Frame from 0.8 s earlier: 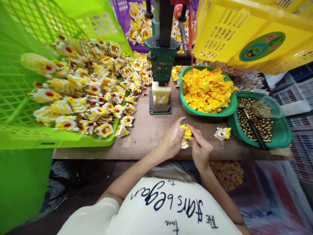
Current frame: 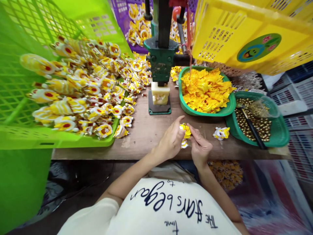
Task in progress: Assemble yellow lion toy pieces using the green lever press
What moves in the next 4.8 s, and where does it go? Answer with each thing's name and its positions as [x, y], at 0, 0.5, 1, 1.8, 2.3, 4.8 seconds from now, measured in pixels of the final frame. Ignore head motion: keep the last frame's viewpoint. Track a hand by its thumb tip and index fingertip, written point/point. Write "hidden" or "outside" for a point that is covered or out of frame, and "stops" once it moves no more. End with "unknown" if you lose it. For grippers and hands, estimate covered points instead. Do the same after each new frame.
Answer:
yellow and white lion toy: [185, 134] [184, 134] [184, 134] [179, 133] [169, 123] [161, 104]
press lever with red knob: [182, 35] [182, 35] [182, 35] [182, 35] [182, 35] [227, 31]
left hand: [183, 130]/[185, 116] [182, 139]/[186, 116] [182, 141]/[186, 114] [189, 137]/[187, 123] [156, 114]/[168, 112] [152, 90]/[156, 85]
right hand: [189, 135]/[189, 126] [188, 136]/[187, 127] [189, 135]/[188, 126] [184, 137]/[187, 129] [170, 129]/[171, 117] unknown

